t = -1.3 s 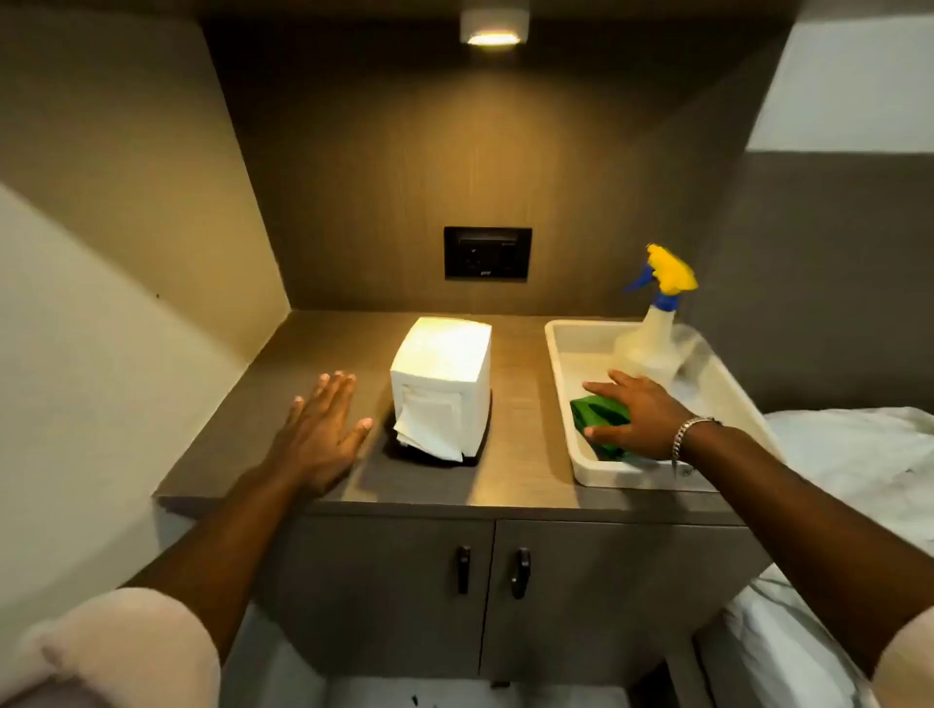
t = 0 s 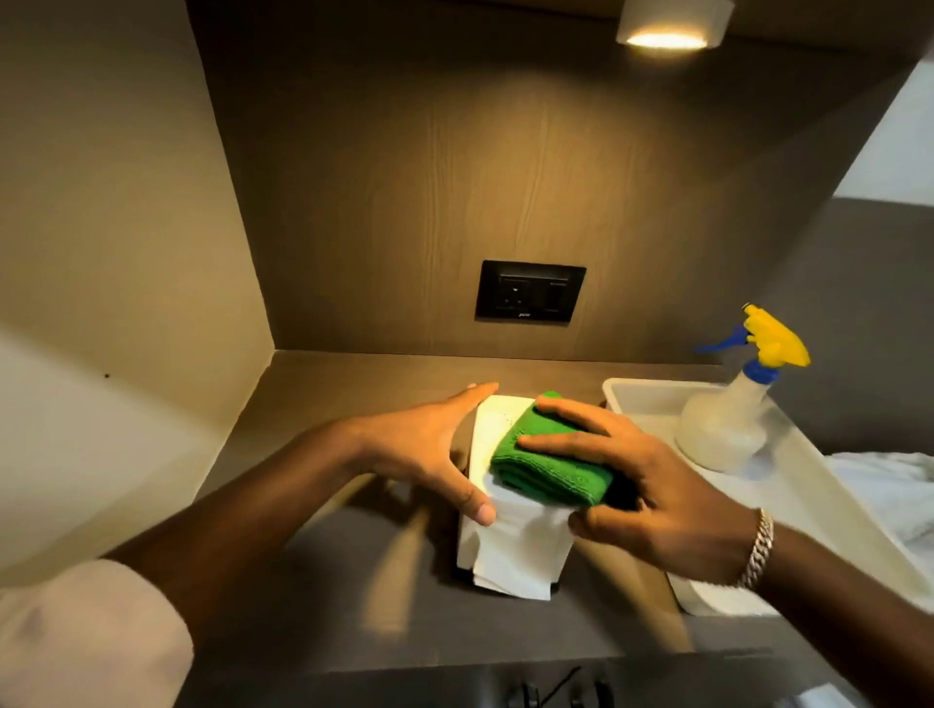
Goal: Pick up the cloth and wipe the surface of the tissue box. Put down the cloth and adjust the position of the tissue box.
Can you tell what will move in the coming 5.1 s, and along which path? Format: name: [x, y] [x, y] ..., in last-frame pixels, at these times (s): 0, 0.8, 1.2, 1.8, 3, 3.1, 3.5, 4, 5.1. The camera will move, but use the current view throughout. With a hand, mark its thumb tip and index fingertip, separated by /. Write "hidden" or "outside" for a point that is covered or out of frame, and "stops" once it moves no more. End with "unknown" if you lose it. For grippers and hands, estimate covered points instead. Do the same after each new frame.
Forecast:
green cloth: [550, 460] [520, 403] [517, 400] [690, 565] [611, 430] [603, 441] [622, 590] [692, 624] [588, 495]
white tissue box: [517, 496] [511, 488] [507, 506] [537, 486] [517, 485] [522, 477] [543, 476] [531, 496] [496, 486]
left hand: [490, 515]/[501, 381] [501, 512]/[495, 377] [498, 513]/[498, 372] [585, 469]/[550, 376] [566, 424]/[543, 375] [568, 426]/[546, 373] [583, 423]/[561, 369] [607, 503]/[594, 379] [565, 434]/[597, 399]
right hand: [568, 519]/[524, 439] [510, 426]/[501, 379] [492, 422]/[480, 378] [687, 545]/[668, 498] [609, 422]/[600, 395] [607, 433]/[593, 412] [605, 572]/[617, 526] [724, 610]/[671, 558] [583, 475]/[632, 452]

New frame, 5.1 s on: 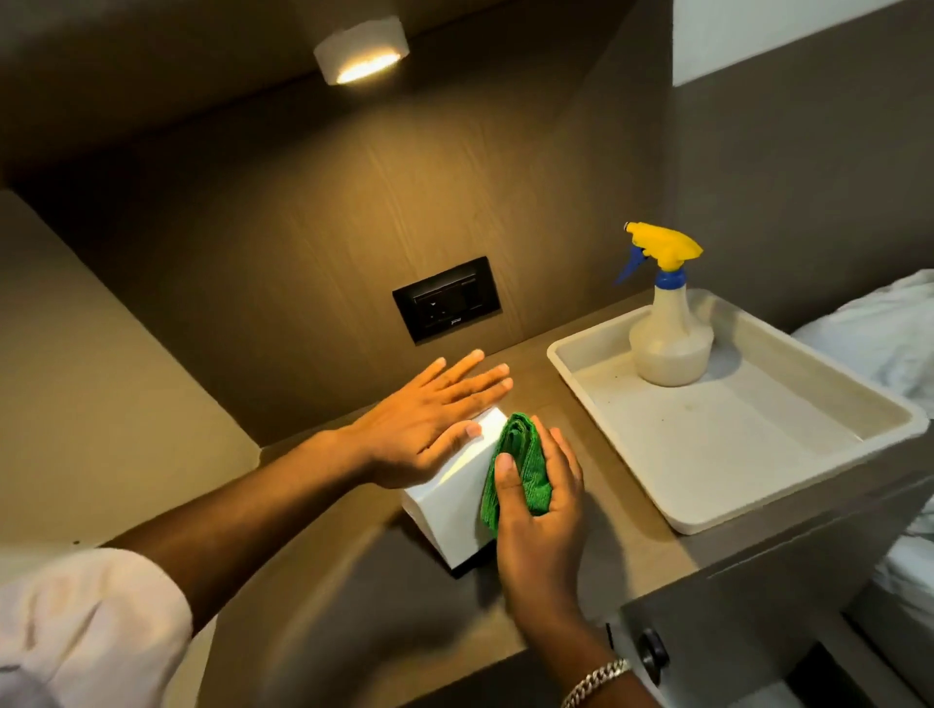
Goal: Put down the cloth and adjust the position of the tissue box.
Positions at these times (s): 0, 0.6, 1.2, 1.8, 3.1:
green cloth: [517, 470] [496, 502] [484, 518] [623, 454] [720, 418]
white tissue box: [457, 493] [454, 486] [456, 483] [460, 487] [473, 474]
left hand: [481, 423]/[508, 377] [479, 421]/[505, 375] [477, 419]/[503, 372] [463, 416]/[473, 374] [500, 527]/[451, 496]
right hand: [502, 455]/[538, 414] [487, 493]/[513, 458] [458, 509]/[491, 479] [625, 450]/[600, 410] [491, 363]/[472, 409]

